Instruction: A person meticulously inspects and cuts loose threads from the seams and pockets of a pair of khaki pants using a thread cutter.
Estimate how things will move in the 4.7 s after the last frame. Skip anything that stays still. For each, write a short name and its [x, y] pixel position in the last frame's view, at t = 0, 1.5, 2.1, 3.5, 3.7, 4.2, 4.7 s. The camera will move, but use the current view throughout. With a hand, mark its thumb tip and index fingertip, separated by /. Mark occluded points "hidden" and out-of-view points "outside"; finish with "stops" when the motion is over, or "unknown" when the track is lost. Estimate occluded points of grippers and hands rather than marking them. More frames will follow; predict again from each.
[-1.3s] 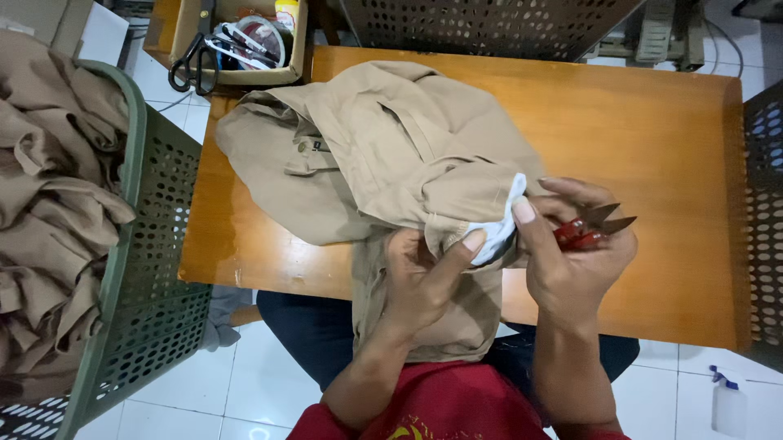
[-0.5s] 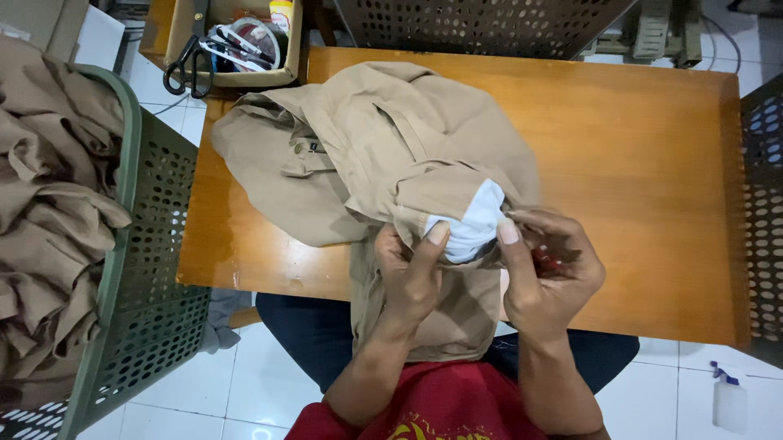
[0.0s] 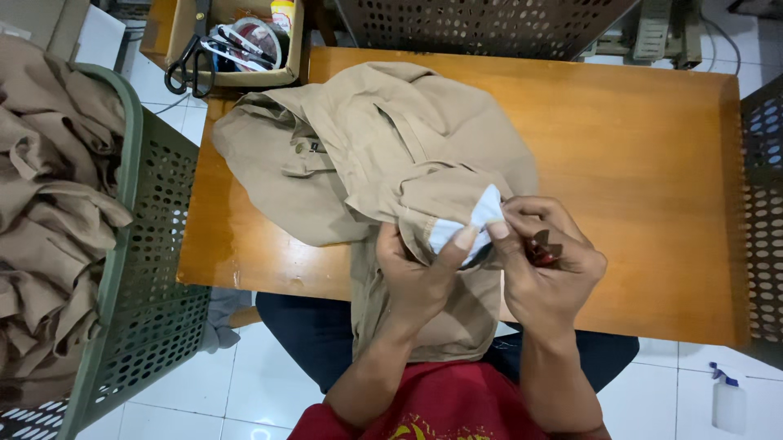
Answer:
red thread snips: [542, 249] [734, 276] [663, 320] hidden [583, 242] [560, 234] [535, 265]
left hand: [475, 236]/[432, 198] [474, 243]/[441, 190] [478, 237]/[474, 209] [482, 253]/[486, 241] [459, 249]/[441, 267] [421, 243]/[389, 211] [444, 226]/[411, 227]
right hand: [489, 216]/[498, 210] [705, 227]/[688, 228] [609, 296]/[627, 328] [561, 236]/[582, 220] [544, 226]/[541, 210] [521, 221]/[524, 212] [486, 237]/[518, 242]

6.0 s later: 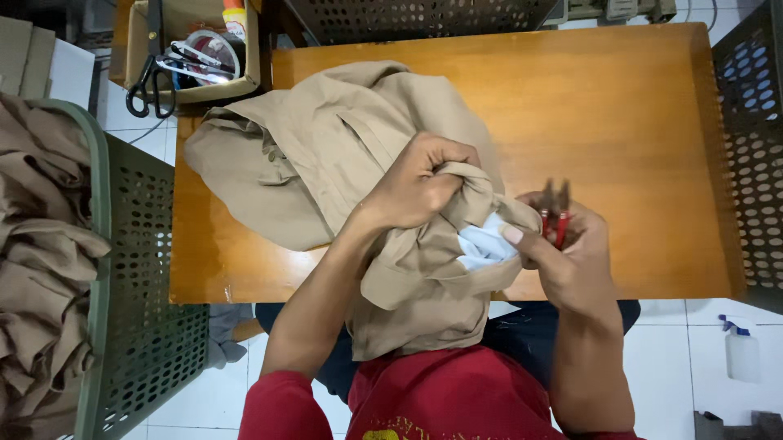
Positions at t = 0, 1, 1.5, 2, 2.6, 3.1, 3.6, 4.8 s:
red thread snips: [554, 216] [579, 193] [575, 176] [562, 163] [543, 241] [562, 220] [611, 213] [553, 204]
left hand: [454, 180]/[482, 195] [478, 200]/[463, 200] [441, 190]/[439, 192] [472, 208]/[465, 156] [509, 169]/[492, 166] [487, 158]/[487, 160] [451, 184]/[463, 177] [472, 147]/[482, 133]
right hand: [507, 230]/[518, 214] [528, 201]/[533, 196] [529, 195]/[529, 182] [527, 197]/[528, 171] [515, 207]/[529, 190] [523, 194]/[528, 192] [573, 178]/[578, 190] [522, 162]/[525, 173]

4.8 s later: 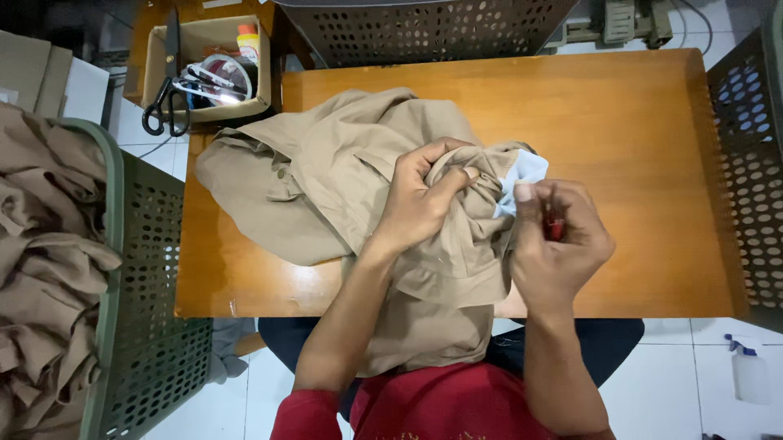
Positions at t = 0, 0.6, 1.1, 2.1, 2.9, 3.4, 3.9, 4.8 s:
red thread snips: [554, 224] [609, 289] [573, 250] [518, 229] [597, 301] [593, 278] [556, 211] [575, 283]
left hand: [475, 169]/[485, 155] [447, 160]/[457, 161] [460, 175]/[468, 168] [452, 200]/[452, 186] [441, 188]/[443, 183] [469, 198]/[474, 185] [457, 222]/[487, 205] [488, 236]/[474, 239]
right hand: [523, 183]/[526, 194] [565, 291]/[569, 301] [518, 220]/[521, 219] [483, 211]/[490, 211] [553, 293]/[550, 300] [543, 256]/[561, 246] [510, 198]/[519, 191] [529, 242]/[547, 229]

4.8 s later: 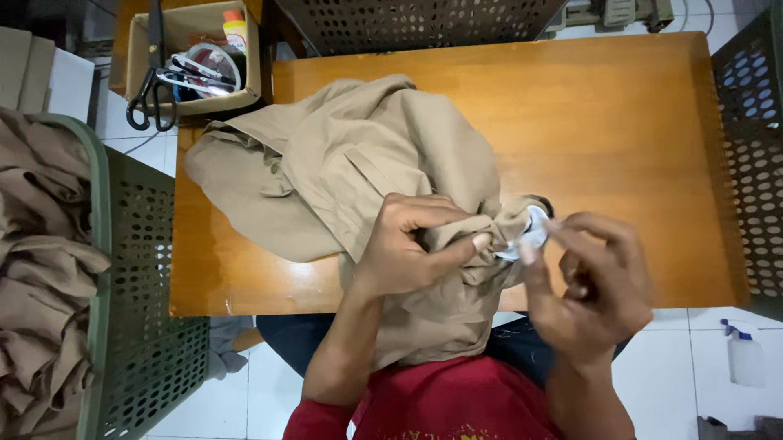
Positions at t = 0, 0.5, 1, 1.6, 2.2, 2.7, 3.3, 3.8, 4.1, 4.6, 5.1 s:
khaki pants: [373, 193] [373, 196] [374, 194] [375, 195] [374, 193] [375, 192] [374, 193] [372, 193] [373, 195] [388, 203] [381, 203]
red thread snips: [580, 284] [563, 296] [561, 263] [540, 254] [538, 250] [557, 254] [579, 236] [581, 224] [582, 227] [486, 277] [505, 239]
left hand: [489, 235]/[474, 238] [501, 254]/[503, 239] [505, 242]/[502, 238] [512, 249]/[514, 241] [509, 248]/[513, 240] [506, 234]/[506, 229] [480, 209]/[479, 196] [464, 233]/[441, 237] [489, 228]/[484, 191] [418, 143]/[397, 134] [395, 144]/[381, 131]
right hand: [532, 240]/[550, 227] [528, 249]/[536, 246] [561, 270]/[574, 232] [544, 258]/[550, 239] [544, 253]/[550, 239] [554, 258]/[562, 231] [533, 223]/[553, 247] [534, 214]/[549, 233] [536, 207]/[558, 226] [471, 276]/[454, 230] [465, 221]/[468, 215]

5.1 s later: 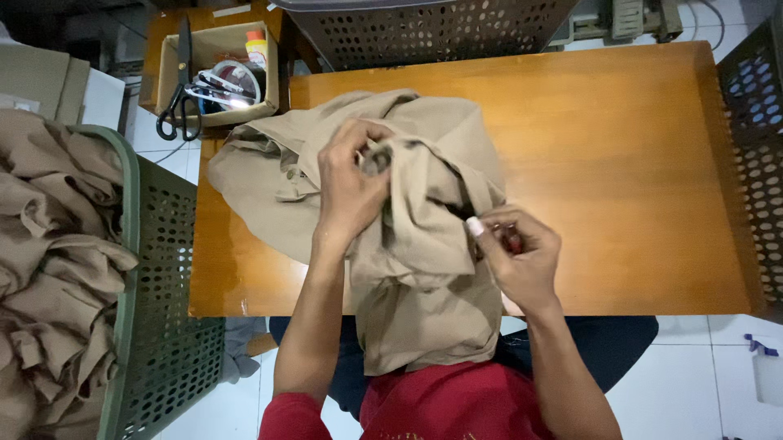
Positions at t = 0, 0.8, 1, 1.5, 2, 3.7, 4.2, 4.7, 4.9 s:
khaki pants: [391, 205] [383, 197] [387, 204] [388, 207] [389, 205] [412, 164] [416, 129] [406, 164] [407, 164]
red thread snips: [511, 240] [541, 227] [580, 244] [540, 248] [469, 254] outside [583, 127] [522, 194] [477, 235]
left hand: [405, 149]/[392, 137] [450, 205]/[446, 208] [402, 169]/[402, 161] [379, 151]/[359, 159] [395, 161]/[392, 163] outside outside [353, 161]/[357, 160] [354, 141]/[350, 158]
right hand: [472, 223]/[476, 217] [485, 202]/[491, 213] [534, 231]/[542, 249] [496, 247]/[508, 245] [442, 234]/[436, 231] outside/[646, 26] outside [504, 175]/[512, 180] [447, 232]/[472, 225]

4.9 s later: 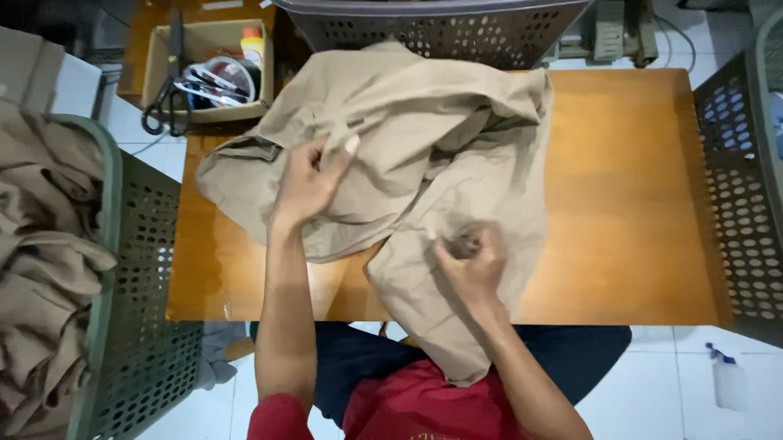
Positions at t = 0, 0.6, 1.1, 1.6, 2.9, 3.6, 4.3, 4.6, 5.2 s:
khaki pants: [404, 171] [394, 173] [418, 144] [425, 144] [421, 167] [400, 161] stops
red thread snips: [469, 243] [550, 243] outside [633, 173] [568, 83] [586, 256] [619, 266] [628, 260] [641, 271]
left hand: [353, 145]/[348, 162] [236, 92]/[255, 114] [108, 54]/[138, 90] [169, 117]/[158, 117] [540, 226]/[502, 217] [437, 133]/[434, 122] [403, 168]/[389, 146] [430, 250]/[395, 209] [386, 221]/[392, 211]
right hand: [439, 239]/[464, 234] [516, 233]/[530, 241] [739, 68]/[756, 86] [596, 169]/[616, 172] [507, 110]/[561, 118] [546, 243]/[561, 231] [604, 230]/[601, 230] [607, 239]/[618, 224] [635, 251]/[637, 242]

